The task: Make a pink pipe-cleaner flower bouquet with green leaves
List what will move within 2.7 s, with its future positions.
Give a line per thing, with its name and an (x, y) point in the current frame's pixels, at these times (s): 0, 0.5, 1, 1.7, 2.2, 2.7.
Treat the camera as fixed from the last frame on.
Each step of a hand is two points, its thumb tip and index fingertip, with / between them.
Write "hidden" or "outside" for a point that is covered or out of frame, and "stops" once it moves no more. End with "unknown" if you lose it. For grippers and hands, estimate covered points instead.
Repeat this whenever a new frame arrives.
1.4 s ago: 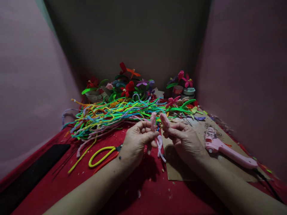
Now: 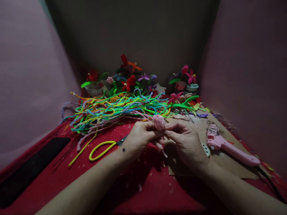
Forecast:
pink pipe-cleaner flower bud: (159, 123) (162, 121) (164, 123) (165, 125) (163, 125) (163, 130)
left hand: (169, 133)/(168, 134) (165, 129)/(166, 133) (167, 131)/(172, 134) (164, 132)/(165, 138) (159, 133)/(163, 138) (162, 135)/(162, 142)
right hand: (163, 130)/(168, 130) (164, 129)/(166, 131) (167, 129)/(169, 131) (164, 132)/(161, 128) (162, 133)/(159, 126) (160, 136)/(155, 130)

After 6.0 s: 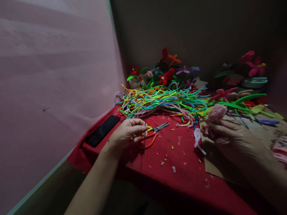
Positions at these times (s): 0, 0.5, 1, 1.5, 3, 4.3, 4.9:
pink pipe-cleaner flower bud: (216, 115) (218, 112) (222, 110) (221, 111) (218, 112) (206, 113) (205, 115)
thin dark stem wire: (145, 134) (178, 132) (209, 136) (206, 133) (214, 130) (232, 151) (237, 149)
left hand: (148, 129)/(146, 130) (176, 134)/(172, 135) (201, 144)/(196, 147) (199, 140)/(196, 146) (204, 137)/(208, 138) (212, 112)/(208, 118) (215, 116)/(211, 120)
right hand: (210, 124)/(210, 115) (213, 122)/(214, 121) (215, 120)/(214, 119) (213, 120)/(214, 118) (210, 121)/(210, 119) (208, 125)/(205, 123) (208, 129)/(206, 128)

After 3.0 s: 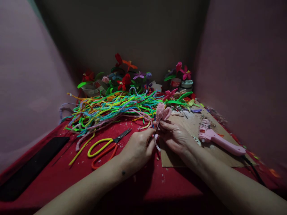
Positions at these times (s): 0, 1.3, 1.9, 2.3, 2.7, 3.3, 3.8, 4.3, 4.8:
pink pipe-cleaner flower bud: (163, 113) (153, 116) (152, 118) (149, 121) (161, 110) (164, 108) (167, 112) stops
thin dark stem wire: (157, 131) (159, 152) (160, 150) (162, 153) (166, 141) (166, 141) hidden hidden hidden
left hand: (156, 138)/(161, 137) (158, 114)/(157, 119) (160, 118)/(158, 121) (162, 121)/(158, 122) (150, 115)/(149, 115) (161, 117)/(161, 125) (166, 122)/(165, 126) (165, 121)/(164, 126) (163, 122)/(161, 127)
right hand: (158, 122)/(159, 120) (155, 127)/(153, 126) (155, 131)/(154, 130) (152, 132)/(153, 134) (160, 121)/(160, 120) (161, 118)/(159, 117) (166, 114)/(165, 114) (167, 114)/(166, 115) (166, 119)/(168, 120)

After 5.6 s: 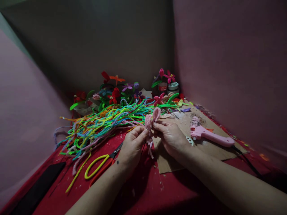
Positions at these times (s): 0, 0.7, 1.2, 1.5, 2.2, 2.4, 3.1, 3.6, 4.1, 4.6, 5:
pink pipe-cleaner flower bud: (152, 119) (151, 118) (151, 119) (153, 119) (152, 118) (152, 119) (151, 117) (148, 118) (148, 118) (145, 124) (143, 125)
thin dark stem wire: hidden (150, 144) hidden hidden hidden hidden hidden hidden (145, 148) (146, 151) (142, 157)
left hand: (149, 129)/(151, 134) (147, 127)/(149, 130) (147, 129)/(147, 134) (150, 131)/(151, 134) (149, 131)/(150, 134) (148, 133)/(151, 134) (149, 134)/(152, 134) (149, 129)/(149, 137) (149, 129)/(152, 125) (149, 137)/(153, 132) (149, 139)/(151, 137)
right hand: (152, 125)/(152, 127) (150, 130)/(146, 131) (150, 132)/(147, 133) (152, 131)/(149, 131) (151, 131)/(151, 134) (151, 131)/(150, 134) (148, 125)/(146, 130) (149, 123)/(139, 129) (146, 127)/(145, 131) (146, 137)/(144, 137) (142, 140)/(147, 145)

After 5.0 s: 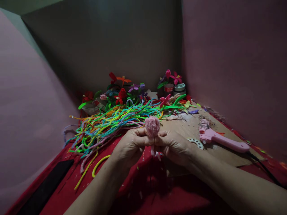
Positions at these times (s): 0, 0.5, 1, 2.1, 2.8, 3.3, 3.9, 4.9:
pink pipe-cleaner flower bud: (152, 126) (150, 125) (151, 125) (156, 129) (153, 122) (146, 119) (139, 117) (134, 116)
thin dark stem wire: (151, 158) (141, 154) hidden hidden hidden (140, 154) (138, 152) (136, 148)
green tape roll with white perforated core: (196, 145) hidden hidden hidden hidden hidden (162, 137) (156, 130)
left hand: (159, 140)/(160, 138) (153, 133)/(155, 137) (152, 136)/(153, 139) (153, 142)/(159, 136) (149, 134)/(150, 140) (148, 127)/(150, 133) (144, 126)/(147, 132) (141, 123)/(146, 127)
right hand: (152, 141)/(156, 146) (155, 135)/(153, 115) (153, 129)/(154, 125) (156, 125)/(154, 125) (161, 119)/(157, 115) unknown

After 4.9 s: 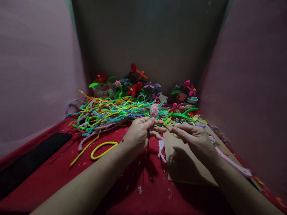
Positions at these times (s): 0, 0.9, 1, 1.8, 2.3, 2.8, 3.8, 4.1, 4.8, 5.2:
pink pipe-cleaner flower bud: (154, 111) (169, 121) (170, 121) (171, 120) (171, 121) (180, 131) (179, 122) (182, 125) (179, 123) (176, 122)
thin dark stem wire: (148, 142) (148, 154) (148, 154) (151, 151) hidden hidden hidden (157, 148) hidden hidden
green tape roll with white perforated core: (173, 131) (174, 141) (174, 141) (172, 140) (172, 139) (175, 146) (176, 142) (178, 142) (175, 143) (174, 142)
left hand: (159, 120)/(163, 125) (169, 130)/(168, 140) (169, 131)/(168, 139) (167, 128)/(168, 135) (168, 128)/(164, 137) (174, 137)/(168, 146) (172, 132)/(168, 141) (173, 137)/(174, 143) (174, 134)/(169, 139) (165, 137)/(169, 139)
right hand: (172, 129)/(168, 132) (167, 128)/(168, 139) (168, 128)/(169, 139) (169, 129)/(167, 139) (167, 132)/(164, 131) (174, 140)/(172, 140) (173, 132)/(171, 130) (175, 135)/(175, 137) (173, 133)/(172, 132) (171, 133)/(169, 129)

